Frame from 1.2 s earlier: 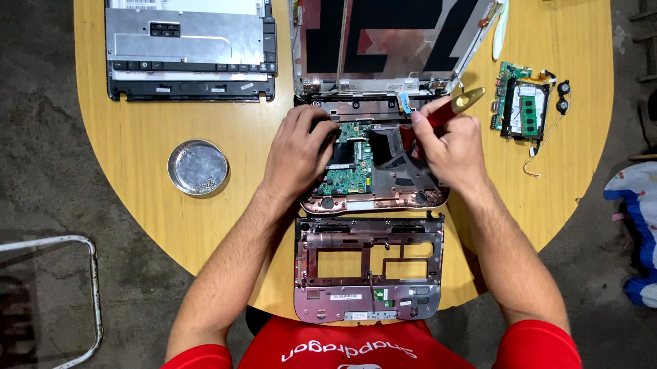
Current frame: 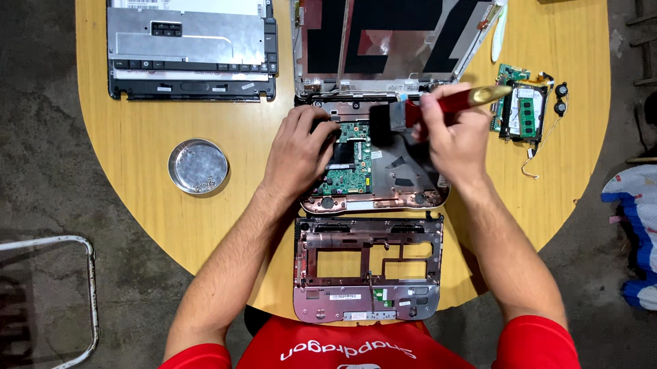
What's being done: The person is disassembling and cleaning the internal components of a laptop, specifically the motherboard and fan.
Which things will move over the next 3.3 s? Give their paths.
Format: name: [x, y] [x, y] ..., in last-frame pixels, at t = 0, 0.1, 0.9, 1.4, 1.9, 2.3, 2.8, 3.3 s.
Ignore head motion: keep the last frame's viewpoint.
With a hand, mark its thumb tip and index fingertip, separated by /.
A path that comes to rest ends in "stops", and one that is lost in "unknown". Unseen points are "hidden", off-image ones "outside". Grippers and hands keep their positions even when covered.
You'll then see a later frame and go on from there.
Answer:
paintbrush with red and gold handle: [436, 107] [428, 110] [427, 124] [431, 115] [432, 127] [430, 117] [433, 133] [481, 174]
right hand: [424, 98]/[423, 105] [416, 102]/[416, 110] [413, 115]/[412, 125] [418, 107]/[416, 117] [420, 122]/[417, 132] [421, 108]/[421, 116] [424, 126]/[420, 137] [470, 165]/[473, 167]

